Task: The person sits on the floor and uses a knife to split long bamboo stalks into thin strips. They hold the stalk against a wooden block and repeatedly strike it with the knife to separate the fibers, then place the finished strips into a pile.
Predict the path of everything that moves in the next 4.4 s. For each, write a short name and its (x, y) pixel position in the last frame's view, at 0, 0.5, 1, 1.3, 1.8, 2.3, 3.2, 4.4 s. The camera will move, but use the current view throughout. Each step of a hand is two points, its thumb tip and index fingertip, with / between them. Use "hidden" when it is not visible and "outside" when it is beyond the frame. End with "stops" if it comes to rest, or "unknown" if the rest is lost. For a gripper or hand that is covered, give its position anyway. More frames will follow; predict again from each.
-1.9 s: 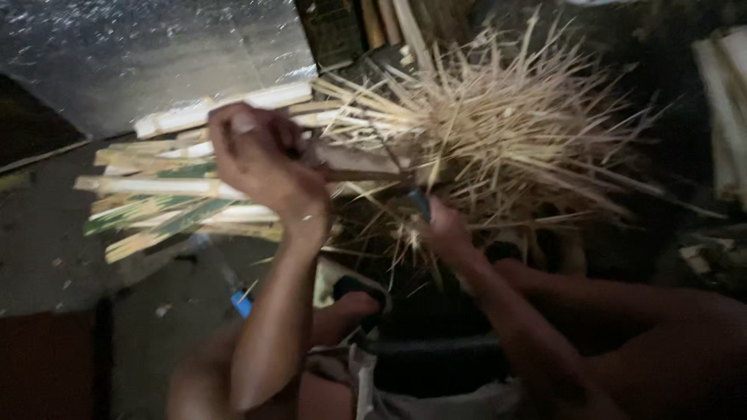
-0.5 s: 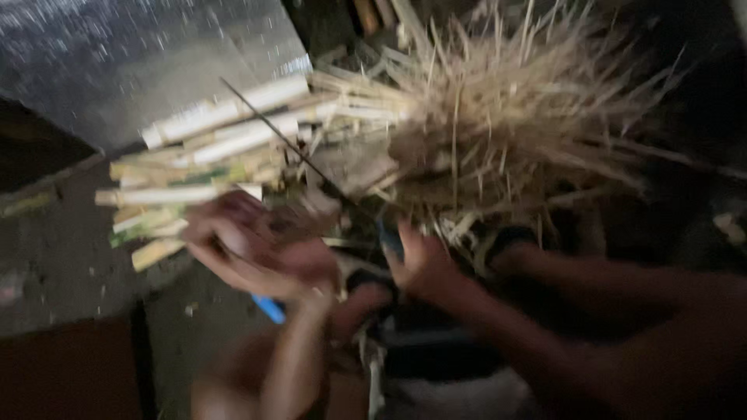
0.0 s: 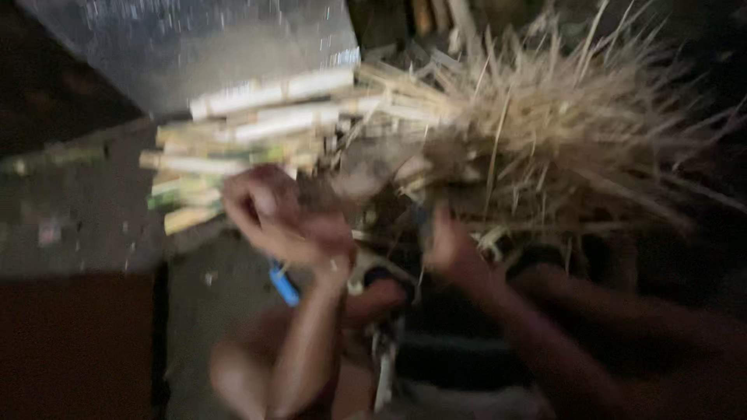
split bamboo slat: (321, 192) (315, 190) (297, 185) (296, 192) (312, 181) (367, 194) (334, 192) (291, 204)
long knife with dark blue handle: (403, 192) (414, 175) (396, 195) (431, 193) (424, 190) (369, 213) (397, 182) (382, 192)
left hand: (253, 203)/(263, 185) (223, 181)/(242, 181) (180, 183)/(202, 186) (181, 191)/(201, 192) (202, 184)/(221, 174) (302, 232)/(308, 226) (257, 224)/(265, 223) (163, 233)/(178, 217)
right hand: (425, 252)/(436, 228) (421, 229)/(436, 212) (418, 235)/(426, 219) (426, 235)/(445, 213) (432, 230)/(438, 220) (401, 258)/(408, 228) (419, 228)/(425, 205) (418, 238)/(429, 219)

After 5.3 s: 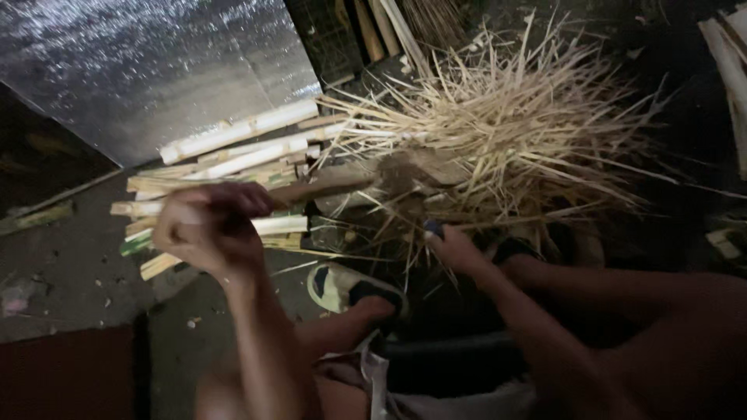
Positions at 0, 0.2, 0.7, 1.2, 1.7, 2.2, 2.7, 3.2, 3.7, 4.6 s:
split bamboo slat: (286, 195) (299, 196) (300, 209) (272, 206) (265, 216) (267, 200) (231, 224) (224, 227) (242, 189) (219, 201)
long knife with dark blue handle: (411, 208) (352, 207) (329, 180) (352, 215) (418, 216) (383, 199) (346, 208) (350, 218) (249, 181) (292, 189)
left hand: (186, 194)/(227, 199) (229, 195)/(254, 217) (223, 210)/(244, 237) (160, 205)/(187, 239) (139, 229)/(180, 250) (155, 186)/(198, 224) (69, 249)/(124, 264) (43, 277)/(95, 264) (132, 188)/(165, 217) (72, 194)/(123, 218)
right hand: (425, 228)/(433, 232) (386, 237)/(390, 235) (374, 244)/(380, 245) (384, 247)/(384, 243) (430, 234)/(435, 242) (396, 223)/(400, 236) (378, 237)/(383, 238) (390, 235)/(399, 240) (352, 253)/(360, 251) (367, 242)/(378, 236)

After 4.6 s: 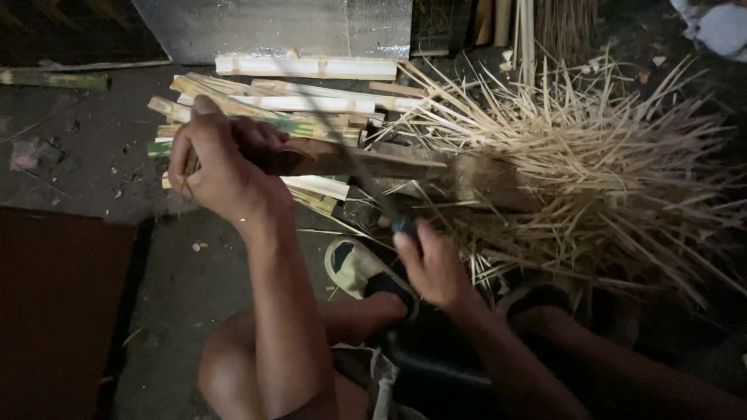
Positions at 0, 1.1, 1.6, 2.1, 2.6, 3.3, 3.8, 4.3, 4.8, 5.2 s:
split bamboo slat: (317, 157) (363, 154) (368, 162) (338, 155) (336, 151) (335, 148) (371, 161) (371, 167) (354, 153) (363, 155)
long knife with dark blue handle: (356, 167) (437, 199) (415, 191) (411, 206) (381, 179) (467, 194) (398, 199) (424, 175) (471, 197) (404, 172)
left hand: (200, 111)/(233, 147) (292, 118)/(297, 110) (301, 152)/(303, 129) (227, 139)/(245, 123) (212, 138)/(239, 125) (235, 122)/(252, 117) (316, 152)/(307, 135) (301, 154)/(286, 121) (258, 124)/(274, 131) (277, 128)/(272, 113)
right hand: (412, 240)/(421, 236) (456, 233)/(454, 250) (430, 250)/(429, 251) (432, 246)/(434, 255) (437, 247)/(443, 244) (475, 232)/(480, 254) (428, 247)/(426, 249) (442, 231)/(443, 236) (475, 220)/(477, 242) (431, 242)/(431, 235)

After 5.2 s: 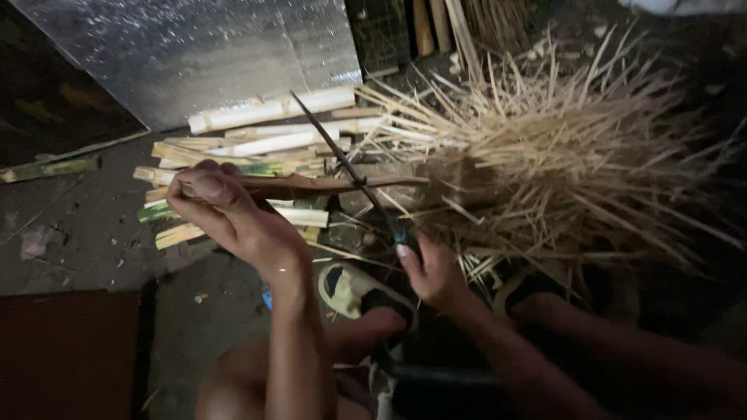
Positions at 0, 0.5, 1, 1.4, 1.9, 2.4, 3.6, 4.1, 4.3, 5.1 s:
split bamboo slat: (298, 184) (295, 183) (295, 183) (280, 174) (269, 175) (329, 150) (334, 168) (312, 173) (311, 174) (298, 172)
long knife with dark blue handle: (360, 183) (455, 201) (437, 196) (424, 192) (426, 184) (448, 193) (369, 190) (384, 197) (387, 183) (412, 165)
left hand: (197, 180)/(196, 163) (210, 150)/(216, 141) (214, 141)/(214, 133) (183, 162)/(150, 157) (150, 177)/(156, 165) (244, 159)/(275, 136) (223, 145)/(264, 142) (196, 165)/(241, 166) (194, 156)/(231, 162) (175, 161)/(227, 157)
right hand: (398, 247)/(400, 239) (457, 224)/(470, 248) (441, 221)/(440, 236) (430, 212)/(443, 229) (437, 214)/(439, 222) (460, 225)/(466, 248) (401, 236)/(403, 238) (401, 220)/(407, 230) (408, 221)/(406, 234) (425, 204)/(436, 201)

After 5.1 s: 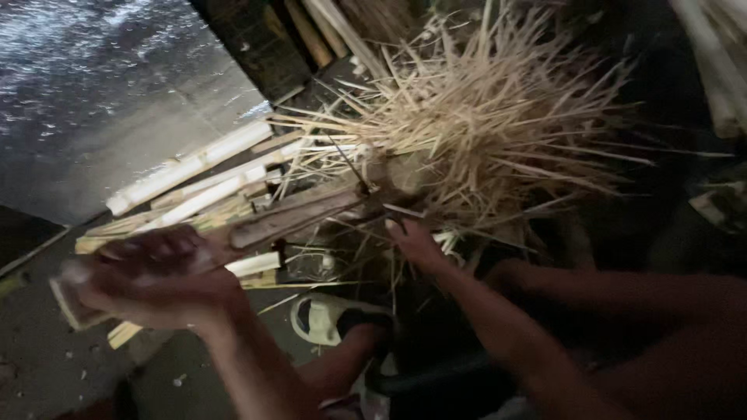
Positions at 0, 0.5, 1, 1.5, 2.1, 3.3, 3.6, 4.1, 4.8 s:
split bamboo slat: (228, 241) (302, 175) (325, 164) (330, 172) (320, 171) (322, 163) (315, 179) (295, 175) (317, 165)
long knife with dark blue handle: (364, 187) (413, 187) (421, 192) (409, 198) (364, 202) (399, 204) (408, 205) (406, 206) (416, 204)
left hand: (81, 275)/(145, 250) (201, 141)/(242, 161) (245, 127)/(279, 137) (234, 143)/(284, 165) (211, 156)/(272, 172) (277, 127)/(271, 132) (245, 128)/(261, 145) (215, 146)/(243, 177) (249, 132)/(236, 146)
right hand: (386, 221)/(398, 214) (420, 210)/(427, 207) (437, 218)/(439, 228) (423, 231)/(427, 246) (423, 251)/(422, 241) (422, 242)/(417, 254) (410, 224)/(408, 235) (423, 236)/(427, 247) (420, 227)/(427, 242)

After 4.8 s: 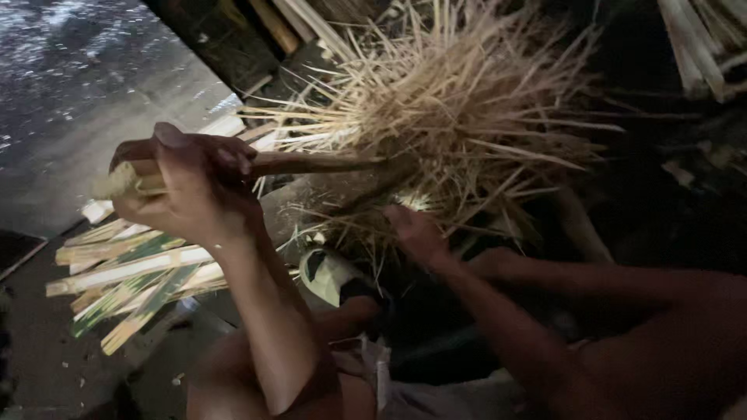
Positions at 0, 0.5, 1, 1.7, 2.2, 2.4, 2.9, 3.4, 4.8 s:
split bamboo slat: (257, 165) (226, 178) (215, 179) (258, 169) (260, 176) (256, 169) (258, 181) (255, 189) (221, 183)
long knife with dark blue handle: (379, 190) (401, 188) (398, 188) (321, 198) (374, 183) (332, 198) (372, 191) (377, 189) (407, 174)
left hand: (171, 137)/(161, 154) (112, 154)/(143, 172) (96, 170)/(140, 196) (156, 181)/(197, 158) (138, 158)/(194, 153) (160, 131)/(183, 150) (141, 139)/(187, 191) (133, 159)/(190, 207) (64, 195)/(136, 209)
right hand: (386, 212)/(395, 227) (403, 209)/(410, 223) (407, 212)/(401, 221) (367, 232)/(365, 226) (378, 206)/(382, 220) (374, 231)/(371, 227) (383, 214)/(382, 217) (394, 216)/(395, 222) (407, 192)/(413, 212)

